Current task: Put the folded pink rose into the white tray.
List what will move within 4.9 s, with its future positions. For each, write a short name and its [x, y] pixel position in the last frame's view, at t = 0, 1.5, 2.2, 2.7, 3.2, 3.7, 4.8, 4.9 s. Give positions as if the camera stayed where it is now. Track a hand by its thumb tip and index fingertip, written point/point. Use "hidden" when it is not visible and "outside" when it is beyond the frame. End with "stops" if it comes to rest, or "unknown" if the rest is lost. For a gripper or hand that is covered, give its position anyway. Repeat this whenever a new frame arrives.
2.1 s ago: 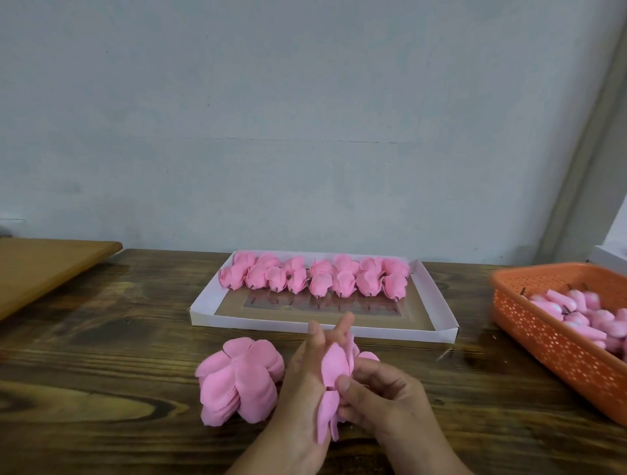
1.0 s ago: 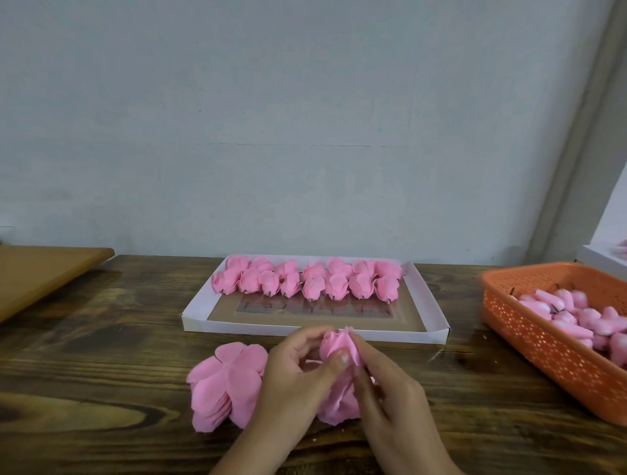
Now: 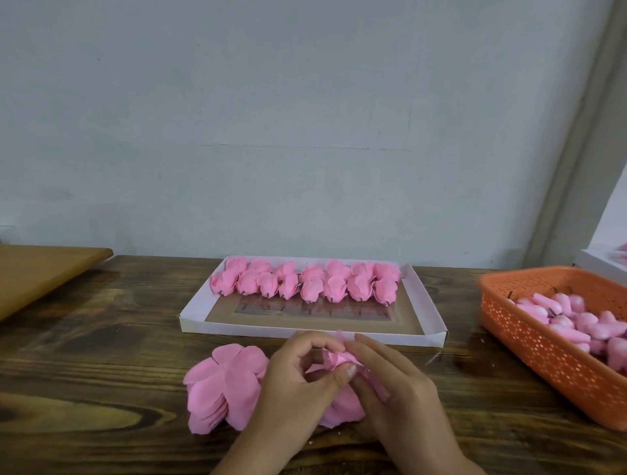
pink folded rose: [341, 364] [351, 357] [349, 359] [357, 355] [341, 361] [328, 351] [325, 353] [323, 351]
left hand: [350, 369]/[348, 353] [322, 337]/[337, 329] [324, 347]/[320, 331] [356, 366]/[356, 337] [355, 359]/[370, 357] [339, 339]/[346, 351] [331, 335]/[341, 339] [327, 336]/[346, 337]
right hand: [349, 377]/[343, 342] [344, 388]/[344, 353] [337, 381]/[333, 343] [356, 389]/[328, 374] [344, 380]/[315, 374] [357, 359]/[349, 364] [338, 369]/[350, 365] [340, 372]/[346, 378]

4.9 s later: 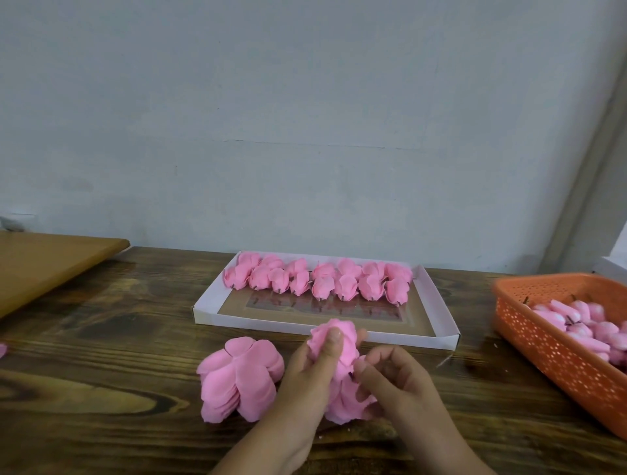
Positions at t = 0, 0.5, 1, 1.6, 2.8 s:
pink folded rose: [335, 348] [348, 358] [338, 371] [331, 372] [322, 378]
left hand: [340, 332]/[358, 335] [364, 341]/[372, 340] [377, 353]/[369, 357] [359, 333]/[353, 365] [331, 329]/[323, 355]
right hand: [352, 368]/[358, 375] [350, 366]/[333, 366] [343, 376]/[317, 392] [334, 399]/[342, 420] [325, 398]/[323, 429]

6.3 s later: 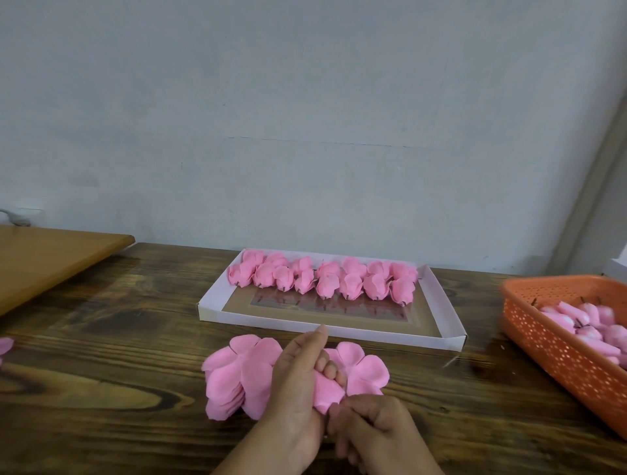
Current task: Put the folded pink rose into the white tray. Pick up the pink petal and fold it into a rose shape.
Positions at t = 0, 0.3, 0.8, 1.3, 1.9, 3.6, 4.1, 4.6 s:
pink folded rose: [327, 388] [325, 388] [327, 392] [325, 394] [339, 391] [247, 287] [230, 289] [228, 291]
right hand: [335, 412]/[336, 453] [321, 447]/[322, 399] [340, 397]/[336, 422] [327, 408]/[327, 434] [324, 420]/[335, 404] [246, 289]/[250, 284] [242, 285]/[239, 285] [243, 283]/[239, 291]

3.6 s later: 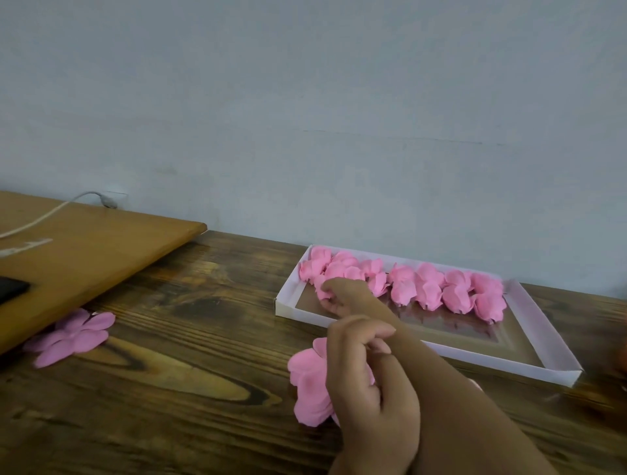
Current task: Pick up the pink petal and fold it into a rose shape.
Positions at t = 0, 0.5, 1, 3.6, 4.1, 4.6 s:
pink folded rose: [321, 286] [305, 287] stops
pink foam bud with stem: hidden hidden hidden hidden [473, 385] [458, 395]
right hand: [323, 289]/[329, 285] [319, 284]/[316, 284] [322, 283]/[315, 290] unknown

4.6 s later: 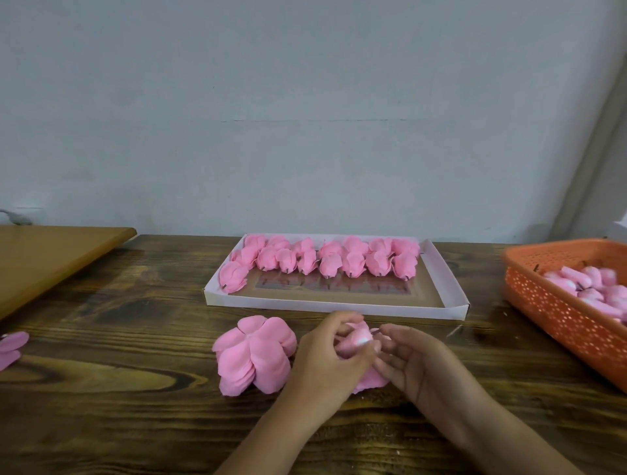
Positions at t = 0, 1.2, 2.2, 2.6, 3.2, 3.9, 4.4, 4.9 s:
pink foam bud with stem: [355, 340] [391, 325] [388, 328] [387, 329] [385, 329] stops
pink five-lobed petal sheet: [366, 368] [366, 368] [360, 347] [361, 346] [371, 344] [375, 343] stops
left hand: [379, 337]/[372, 317] [334, 329]/[334, 317] [330, 319]/[334, 311] [338, 324]/[346, 319] [356, 334]/[346, 312] [362, 338]/[356, 317] [370, 336]/[382, 338] [372, 329]/[376, 329]
right hand: [383, 338]/[368, 333] [385, 326]/[375, 331] [390, 331]/[372, 333] [388, 331]/[370, 331] [382, 328]/[369, 326] [377, 339]/[367, 327] [374, 349]/[375, 316] [372, 346]/[370, 325]

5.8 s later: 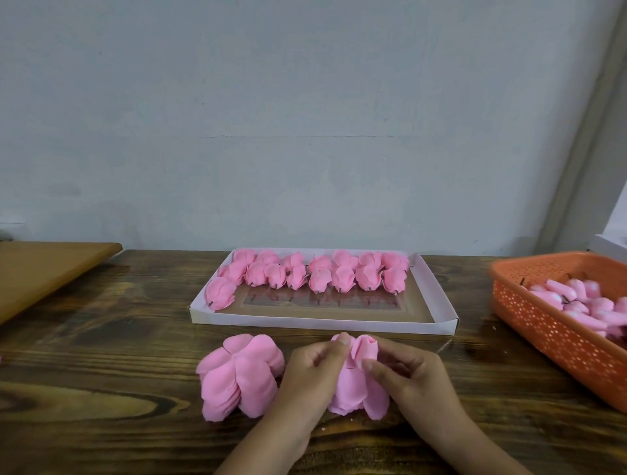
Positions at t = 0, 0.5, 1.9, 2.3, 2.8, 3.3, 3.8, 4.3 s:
pink foam bud with stem: [365, 352] [371, 344] [369, 346] [370, 350] [370, 349] [377, 344] [369, 350] [372, 346]
left hand: [347, 332]/[364, 361] [363, 350]/[373, 338] [350, 344]/[370, 355] [352, 345]/[371, 362] [355, 347]/[374, 350] [344, 357]/[342, 341] [339, 342]/[350, 336] [358, 347]/[358, 339]
right hand: [365, 363]/[356, 342] [370, 356]/[358, 340] [365, 360]/[363, 345] [360, 366]/[370, 336] [364, 366]/[363, 346] [371, 356]/[366, 334] [366, 365]/[359, 346] [367, 359]/[359, 339]

